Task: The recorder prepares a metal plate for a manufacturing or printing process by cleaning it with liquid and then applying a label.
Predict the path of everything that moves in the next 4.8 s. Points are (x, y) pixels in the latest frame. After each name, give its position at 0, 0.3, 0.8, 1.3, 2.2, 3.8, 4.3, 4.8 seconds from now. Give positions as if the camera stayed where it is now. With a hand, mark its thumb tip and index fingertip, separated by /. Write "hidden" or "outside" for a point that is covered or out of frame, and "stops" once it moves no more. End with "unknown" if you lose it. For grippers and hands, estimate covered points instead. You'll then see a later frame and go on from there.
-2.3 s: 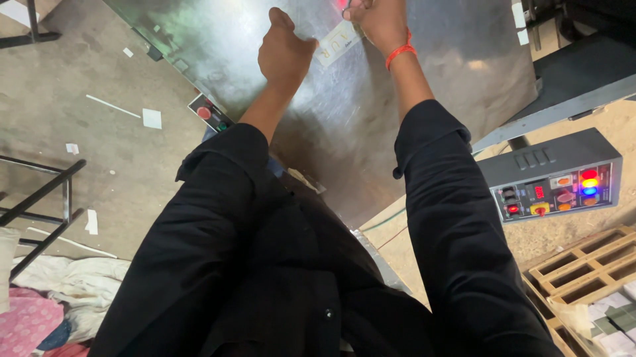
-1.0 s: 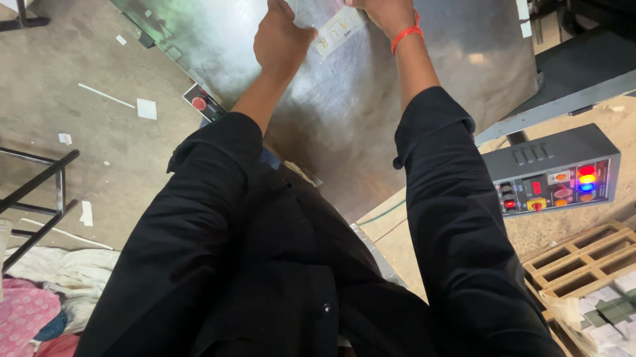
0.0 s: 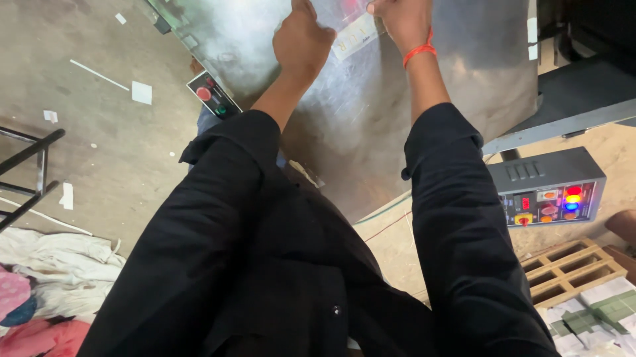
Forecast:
left hand: (324, 33)/(308, 16) (321, 30)/(306, 14) (323, 27)/(306, 8) (326, 25)/(304, 4) (321, 52)/(342, 20) unknown
right hand: (371, 7)/(385, 8) outside (354, 33)/outside (316, 79)/(346, 10) (305, 104)/(316, 68) (347, 41)/(370, 37) (330, 56)/(358, 50) (299, 68)/(337, 55)

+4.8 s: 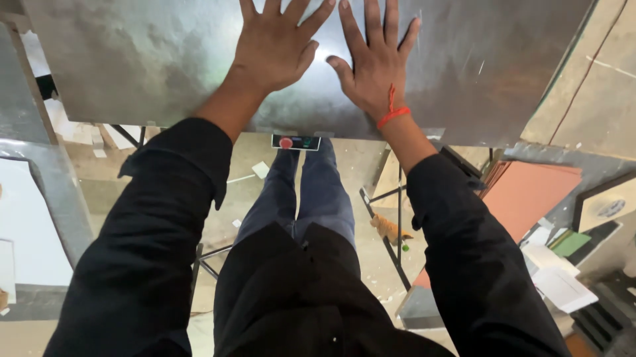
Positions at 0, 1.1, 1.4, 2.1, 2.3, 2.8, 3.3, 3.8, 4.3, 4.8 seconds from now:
piece of clear tape: hidden hidden hidden hidden hidden (461, 292) (453, 290) (434, 276) (416, 262) (367, 251)
left hand: (312, 46)/(326, 5) (318, 91)/(309, 77) (272, 199)/(267, 184) (328, 198)/(320, 195) (412, 242)/(406, 244) (469, 267)/(448, 278) (468, 278)/(455, 283) (449, 295)/(450, 287) (417, 255)/(414, 254) (362, 249)/(366, 237)
right hand: (325, 57)/(345, 6) (332, 140)/(350, 113) (364, 265)/(364, 265) (464, 294)/(453, 293) (469, 293)/(457, 281) (456, 296)/(449, 292) (452, 294)/(447, 290) (444, 281)/(445, 276) (424, 271)/(418, 264) (372, 269)/(372, 266)

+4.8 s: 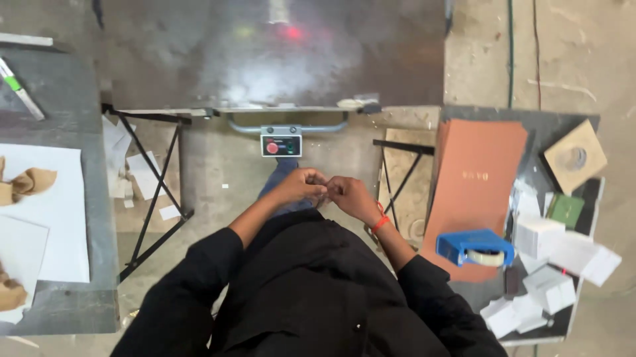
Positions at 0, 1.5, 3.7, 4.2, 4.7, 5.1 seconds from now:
piece of clear tape: (326, 185) (270, 22) hidden hidden hidden hidden
left hand: (324, 188)/(328, 183) (269, 24)/(265, 23) unknown
right hand: (328, 192)/(329, 192) (270, 25)/(274, 15) unknown

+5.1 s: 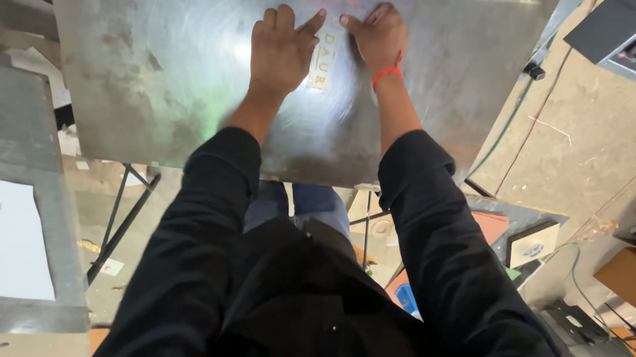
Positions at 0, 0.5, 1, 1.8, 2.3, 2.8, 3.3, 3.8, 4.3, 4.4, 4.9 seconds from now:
left hand: (320, 46)/(326, 15) (322, 47)/(330, 17) (319, 42)/(324, 14) (311, 91)/(295, 53) unknown
right hand: (341, 18)/(368, 28) (344, 19)/(376, 26) (339, 19)/(376, 24) (442, 145)/(435, 152) unknown

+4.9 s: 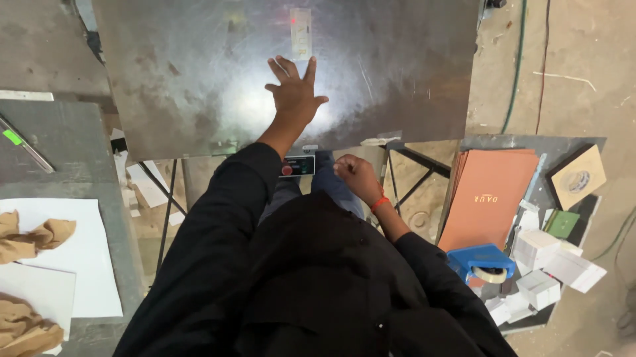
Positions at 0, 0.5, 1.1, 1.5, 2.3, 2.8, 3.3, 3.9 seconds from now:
left hand: (327, 97)/(312, 56) (314, 98)/(293, 58) (318, 113)/(298, 94) (452, 235)/(469, 213) (534, 268)/(544, 260) (503, 240)/(502, 236) (488, 245)/(492, 242) (508, 255)/(505, 251)
right hand: (337, 165)/(337, 166) (344, 175)/(345, 176) (362, 172)/(367, 186) (435, 193)/(417, 188) (589, 315)/(546, 264) (546, 286)/(512, 241) (525, 298)/(499, 251) (538, 299)/(516, 258)

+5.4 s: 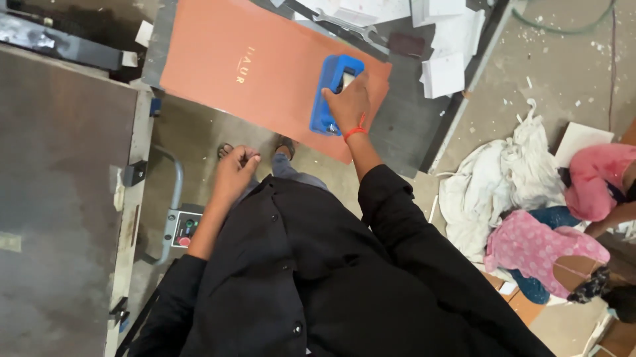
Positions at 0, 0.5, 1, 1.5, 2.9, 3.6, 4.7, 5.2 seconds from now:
blue tape dispenser: (336, 94) (417, 129) stops
orange printed sheet: (266, 71) (266, 71) (288, 74) (285, 79) (274, 70) (287, 72) (333, 63) (341, 64)
orange printed sheet: hidden hidden hidden hidden (166, 15) (166, 15) (233, 44) (240, 52)
left hand: (256, 159)/(255, 156) (223, 140)/(226, 144) (223, 136)/(216, 96) (178, 97)/(178, 102) (173, 79)/(180, 78) (196, 91)/(204, 83) (171, 69)/(163, 63) (173, 62)/(170, 72)
right hand: (327, 91)/(360, 77) (412, 125)/(441, 113) (289, 133)/(291, 102) (296, 132)/(294, 132) (182, 104)/(202, 69) (206, 100)/(208, 89) (327, 94)/(334, 85) (336, 96)/(344, 88)

